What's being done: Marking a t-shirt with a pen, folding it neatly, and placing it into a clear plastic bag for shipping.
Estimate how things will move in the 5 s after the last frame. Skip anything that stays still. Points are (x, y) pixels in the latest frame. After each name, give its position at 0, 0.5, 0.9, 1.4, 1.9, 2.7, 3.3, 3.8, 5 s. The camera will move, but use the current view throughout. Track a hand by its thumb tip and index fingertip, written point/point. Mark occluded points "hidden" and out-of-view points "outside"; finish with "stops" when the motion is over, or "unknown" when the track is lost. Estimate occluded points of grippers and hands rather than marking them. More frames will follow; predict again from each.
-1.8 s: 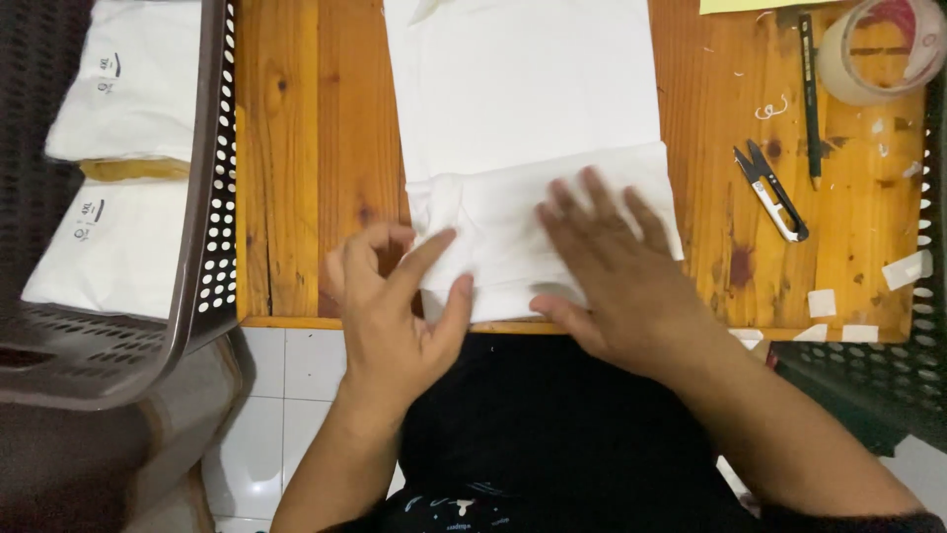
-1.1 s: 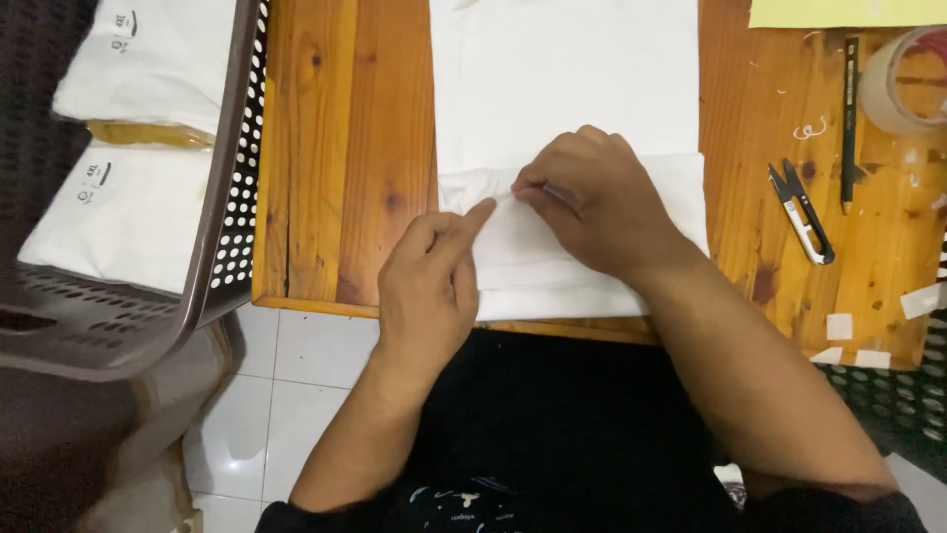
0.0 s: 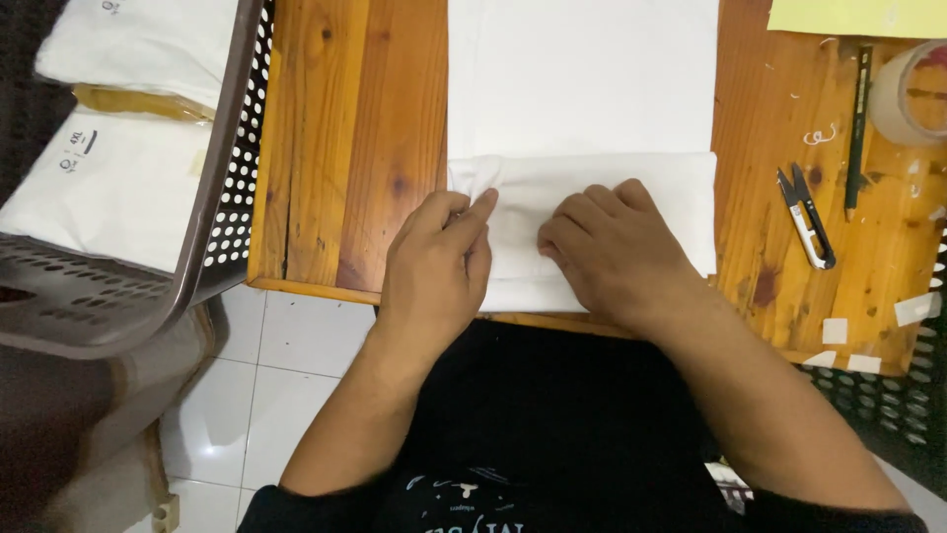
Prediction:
white t-shirt: (582, 152) (580, 158) (580, 162) (578, 159) (578, 146) (584, 128) (583, 132) (584, 138) (591, 100)
left hand: (476, 228)/(495, 196) (473, 226)/(495, 195) (474, 229)/(498, 192) (472, 224)/(497, 194) (435, 178)/(464, 147) (473, 244)/(536, 172) (460, 200)/(426, 206) (431, 187)/(452, 192) (524, 306)/(524, 246)
right hand: (549, 247)/(559, 245) (572, 370)/(597, 365) (546, 264)/(551, 233) (558, 263)/(565, 278) (581, 244)/(574, 197) (650, 205)/(646, 213) (651, 166)/(642, 176) (530, 303)/(514, 240) (700, 276)/(669, 218)

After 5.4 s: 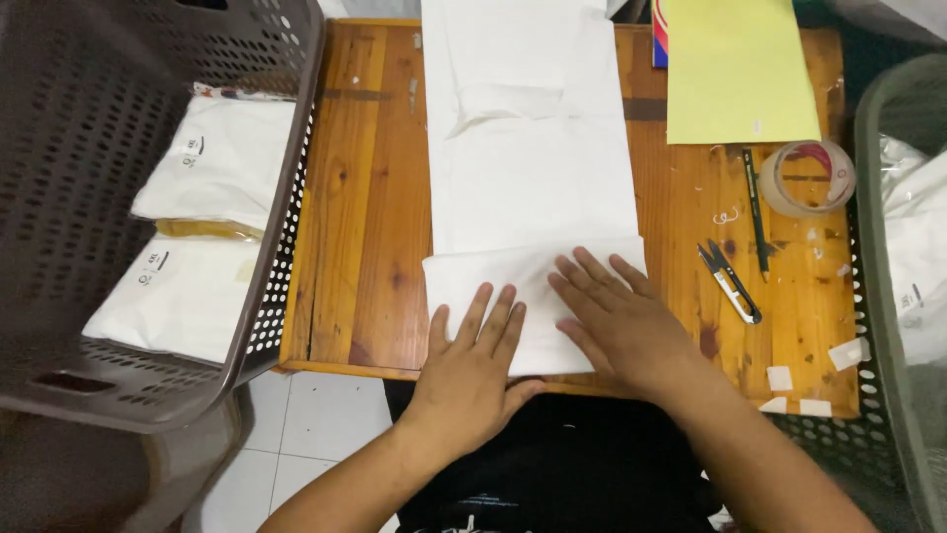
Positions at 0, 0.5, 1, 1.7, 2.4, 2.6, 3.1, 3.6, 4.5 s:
white t-shirt: (533, 190) (527, 178) (533, 190) (529, 219) (533, 227) (530, 222) (527, 197) (533, 206) (532, 206)
left hand: (549, 387)/(521, 311) (499, 318)/(503, 295) (576, 335)/(567, 327) (508, 306)/(513, 298) (456, 338)/(467, 298) (459, 297)/(461, 284) (458, 203)/(464, 192) (440, 140)/(449, 138) (517, 236)/(505, 179)
right hand: (557, 328)/(550, 280) (509, 228)/(508, 219) (795, 188)/(789, 202) (588, 252)/(595, 259) (585, 337)/(572, 283) (558, 341)/(550, 276) (590, 218)/(579, 199) (556, 143)/(558, 147) (530, 209)/(527, 153)

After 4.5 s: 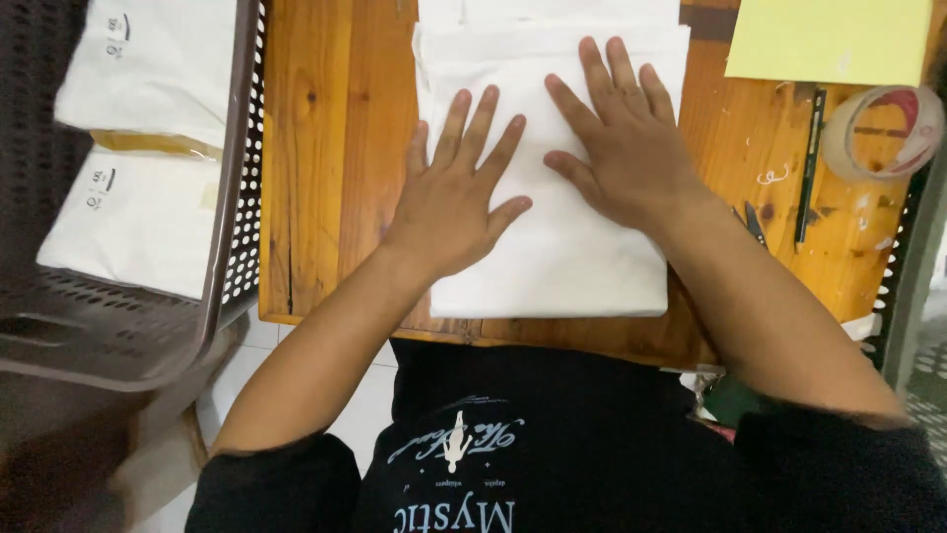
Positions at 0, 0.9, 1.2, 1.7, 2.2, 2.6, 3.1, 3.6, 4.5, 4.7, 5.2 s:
white t-shirt: (550, 155) (554, 99) (562, 54) (554, 201) (536, 301) (525, 228) (529, 187) (536, 76) (546, 34) (535, 30) (515, 185)
left hand: (529, 196)/(520, 118) (458, 320)/(467, 289) (450, 314)/(467, 303) (439, 418)/(459, 414) (423, 495)/(447, 476) (385, 332)/(403, 313) (391, 242)/(410, 221) outside outside (536, 53)/outside (525, 240)/(496, 162)
right hand: (548, 157)/(550, 80) (627, 319)/(609, 292) (642, 316)/(629, 297) (672, 426)/(647, 411) (682, 499)/(663, 460) (667, 331)/(651, 313) (705, 243)/(682, 234) outside outside (520, 107)/(542, 42) (553, 231)/(568, 162)

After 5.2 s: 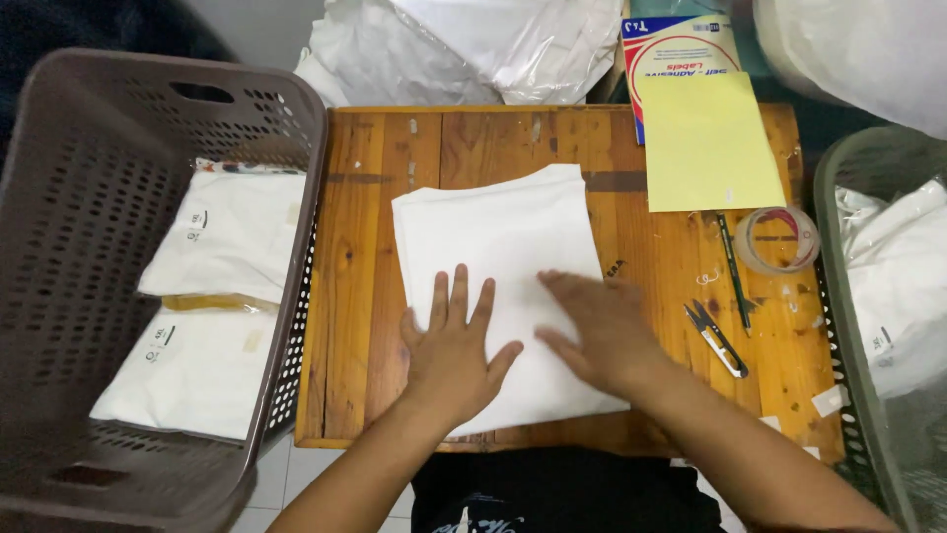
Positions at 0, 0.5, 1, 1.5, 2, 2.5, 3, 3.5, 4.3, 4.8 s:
white t-shirt: (506, 301) (509, 302) (499, 284) (495, 284) (497, 284) (499, 284) (493, 284) (493, 282) (497, 283) (512, 284)
left hand: (519, 340)/(490, 286) (422, 227)/(409, 222) (421, 225)/(386, 193) (488, 314)/(478, 264) (478, 319)/(480, 276) (419, 363)/(410, 358) (432, 391)/(426, 392) (429, 388)/(402, 348) (489, 391)/(496, 366) (500, 381)/(508, 349)
right hand: (541, 333)/(544, 281) (564, 198)/(568, 182) (539, 212)/(547, 156) (587, 357)/(636, 301) (572, 397)/(572, 329) (596, 385)/(619, 327) (559, 357)/(565, 336) (657, 280)/(675, 310) (598, 370)/(580, 332) (562, 344)/(563, 313)

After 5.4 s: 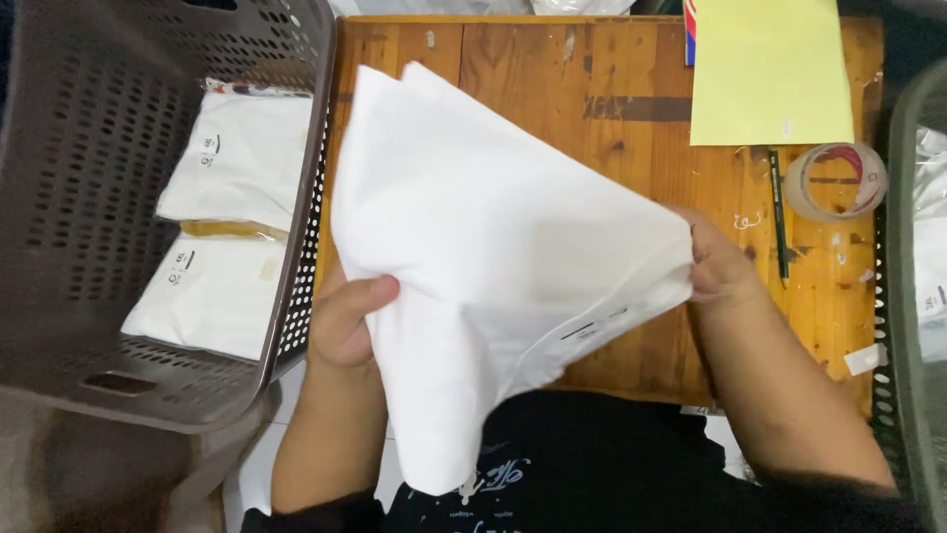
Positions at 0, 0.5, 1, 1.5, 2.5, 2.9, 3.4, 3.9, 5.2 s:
white t-shirt: (488, 259) (510, 257) (515, 240) (523, 243) (540, 212) (539, 215) (537, 218) (527, 231) (542, 220)
left hand: (383, 291)/(414, 211) (381, 264)/(395, 216) (437, 303)/(421, 323) (413, 247)/(383, 216) (480, 306)/(442, 276) (451, 315)/(448, 316) (455, 309)/(427, 274) (616, 359)/(624, 298) unknown
right hand: (655, 289)/(620, 218) (615, 239)/(627, 203) (621, 180)/(644, 124) (625, 281)/(693, 226) (634, 338)/(667, 284) (644, 316)/(654, 318) (650, 314)/(648, 312) (627, 332)/(642, 300) outside

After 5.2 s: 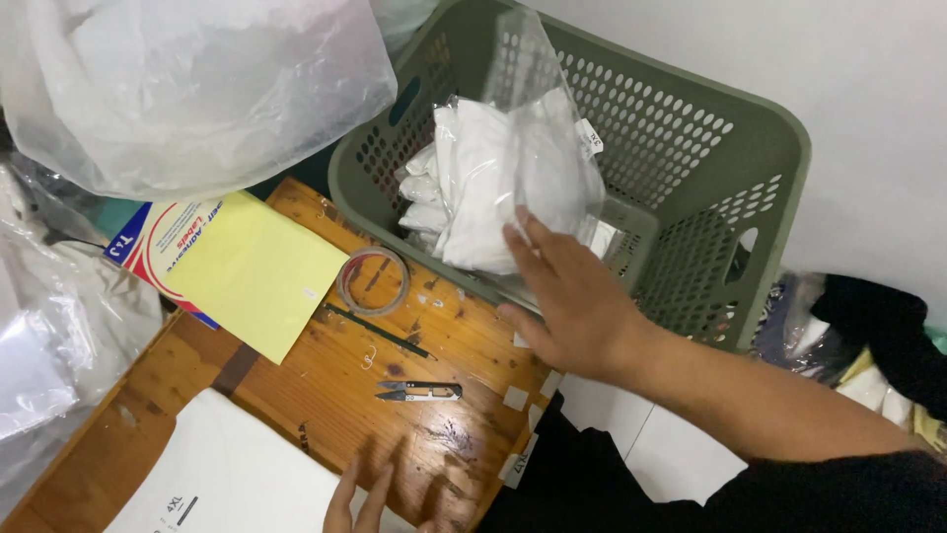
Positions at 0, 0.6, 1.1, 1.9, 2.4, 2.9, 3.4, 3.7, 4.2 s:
clear plastic bag: (540, 141) (231, 482) outside outside outside outside outside outside outside
right hand: (501, 309)/(508, 228) outside (336, 478)/(332, 386) outside/(275, 466) (240, 474)/(212, 444) (261, 447)/(223, 421) (224, 433)/(173, 400) (122, 452)/(41, 437) (217, 506)/(216, 457)

